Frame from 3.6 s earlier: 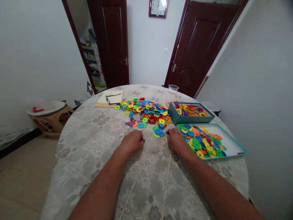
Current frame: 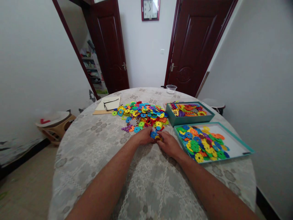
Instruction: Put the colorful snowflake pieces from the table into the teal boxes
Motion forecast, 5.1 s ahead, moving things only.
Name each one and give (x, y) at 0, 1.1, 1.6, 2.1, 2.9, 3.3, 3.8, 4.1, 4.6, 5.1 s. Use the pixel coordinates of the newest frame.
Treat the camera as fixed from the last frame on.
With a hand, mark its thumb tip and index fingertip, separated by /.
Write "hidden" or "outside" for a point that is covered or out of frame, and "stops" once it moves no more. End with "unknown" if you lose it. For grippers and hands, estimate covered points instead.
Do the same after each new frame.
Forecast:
bunch of blue and green snowflake pieces: (155, 135) (161, 135) (205, 125) hidden hidden hidden hidden hidden hidden hidden
handful of mixed colorful pieces: (145, 125) (145, 125) (145, 125) (145, 125) (146, 124) (148, 132) (151, 143) (144, 144) stops
red ring gear: hidden hidden hidden hidden hidden hidden hidden (142, 142) (132, 136) (129, 135)
left hand: (154, 142)/(153, 136) (152, 137)/(153, 134) (151, 138)/(154, 136) (151, 139)/(155, 137) (137, 125)/(131, 120) (145, 135)/(143, 129) (144, 143)/(145, 142) (138, 139)/(139, 140) (128, 134)/(129, 136) (128, 133)/(127, 135)
right hand: (159, 141)/(156, 133) (161, 138)/(157, 134) (204, 127)/(204, 122) (190, 126)/(186, 122) (155, 125)/(159, 121) (151, 135)/(149, 129) (163, 145)/(159, 138) (168, 145)/(162, 139) (167, 152)/(162, 143) (165, 146)/(162, 142)

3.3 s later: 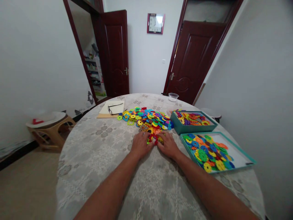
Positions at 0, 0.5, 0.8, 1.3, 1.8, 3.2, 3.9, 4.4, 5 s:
handful of mixed colorful pieces: (154, 138) (159, 150) (152, 151) stops
red ring gear: hidden hidden (152, 149) (142, 142) (139, 141) (136, 140) (129, 135) (127, 136) (129, 141)
left hand: (153, 142)/(150, 135) (154, 150)/(155, 149) (149, 145)/(149, 147) (139, 140)/(138, 142) (138, 139)/(136, 141) (133, 137)/(133, 139) (124, 135)/(126, 137) (122, 135)/(125, 137) (127, 136)/(129, 139)
right hand: (158, 142)/(157, 135) (173, 153)/(168, 145) (178, 153)/(171, 146) (177, 160)/(171, 150) (176, 154)/(172, 149) (171, 161)/(168, 159) (172, 163)/(165, 158) (173, 160)/(167, 156) (174, 158)/(169, 155)

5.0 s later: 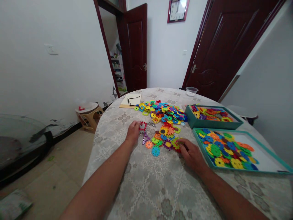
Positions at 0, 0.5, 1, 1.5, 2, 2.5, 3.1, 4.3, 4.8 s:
red ring gear: (142, 126) (145, 138) (144, 137) (146, 142) (146, 138) (152, 136) (161, 142) (156, 134) (153, 132)
lime green gear: (176, 144) (176, 141) (178, 142) (178, 144) (180, 143) (178, 143) (165, 149) (160, 139) (158, 136)
small purple gear: (145, 139) (145, 139) (145, 139) (145, 139) (144, 141) (152, 138) (157, 144) (175, 141) (193, 133)
left hand: (141, 122)/(143, 125) (145, 131)/(144, 134) (142, 132)/(142, 129) (147, 139)/(146, 131) (146, 139)/(149, 132) (156, 137)/(155, 134) (162, 140)/(160, 141) (162, 137)/(162, 134) (160, 135)/(158, 135)
right hand: (181, 145)/(177, 142) (182, 143)/(178, 140) (182, 142)/(178, 137) (181, 143)/(179, 139) (183, 142)/(182, 138) (180, 142)/(180, 141) (169, 147)/(169, 150) (178, 143)/(177, 136) (190, 135)/(191, 128)

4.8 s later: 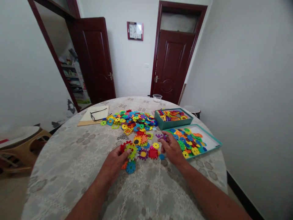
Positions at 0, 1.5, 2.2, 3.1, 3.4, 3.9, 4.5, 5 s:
lime green gear: (131, 150) (131, 152) (143, 152) hidden hidden hidden hidden hidden
purple ring gear: (143, 155) (143, 155) (143, 155) (143, 155) (143, 159) (145, 148) (143, 153) (144, 149)
orange ring gear: hidden hidden hidden (132, 150) (131, 157) (126, 153) (130, 154) (142, 151)
left hand: (132, 149)/(132, 149) (131, 151)/(132, 146) (139, 157)/(141, 144) (134, 161)/(133, 154) (132, 163)/(129, 159) (120, 155)/(120, 159) (133, 159)/(132, 154) (133, 164)/(135, 153)
right hand: (161, 140)/(161, 132) (141, 149)/(139, 142) (144, 155)/(143, 154) (145, 156)/(144, 152) (145, 164)/(144, 164) (149, 147)/(149, 151) (145, 149)/(148, 150) (146, 150)/(146, 141)

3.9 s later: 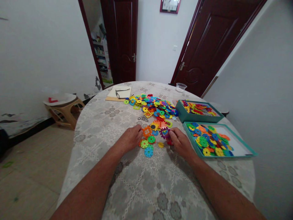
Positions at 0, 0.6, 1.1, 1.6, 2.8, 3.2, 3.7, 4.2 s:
purple ring gear: (165, 133) (163, 136) (163, 133) (165, 132) (159, 141) (181, 123) (202, 109) hidden
orange ring gear: (146, 132) (150, 133) (162, 134) (165, 133) (159, 138) (183, 121) (203, 109) hidden
left hand: (142, 132)/(141, 136) (152, 138)/(152, 134) (151, 143)/(154, 134) (149, 136)/(150, 137) (158, 137)/(161, 139) (153, 140)/(154, 136) (150, 155)/(151, 139) (151, 161)/(154, 144)
right hand: (170, 132)/(169, 136) (167, 133)/(168, 134) (166, 134)/(166, 126) (168, 134)/(167, 127) (160, 144)/(156, 135) (180, 130)/(176, 125) (201, 110)/(200, 106) (170, 145)/(168, 138)

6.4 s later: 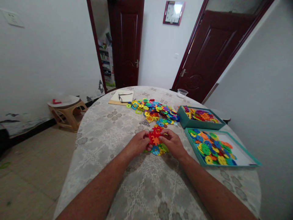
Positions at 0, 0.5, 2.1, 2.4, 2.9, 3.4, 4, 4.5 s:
solid red gear: (152, 137) (146, 135) hidden hidden hidden hidden hidden hidden
solid orange gear: (156, 141) (151, 135) hidden hidden hidden hidden hidden hidden
left hand: (151, 142)/(152, 139) (151, 140)/(151, 137) (150, 136)/(150, 137) (148, 135)/(149, 136) (144, 138)/(146, 134) (147, 143)/(150, 134) (150, 136)/(153, 135) (151, 133)/(152, 133)

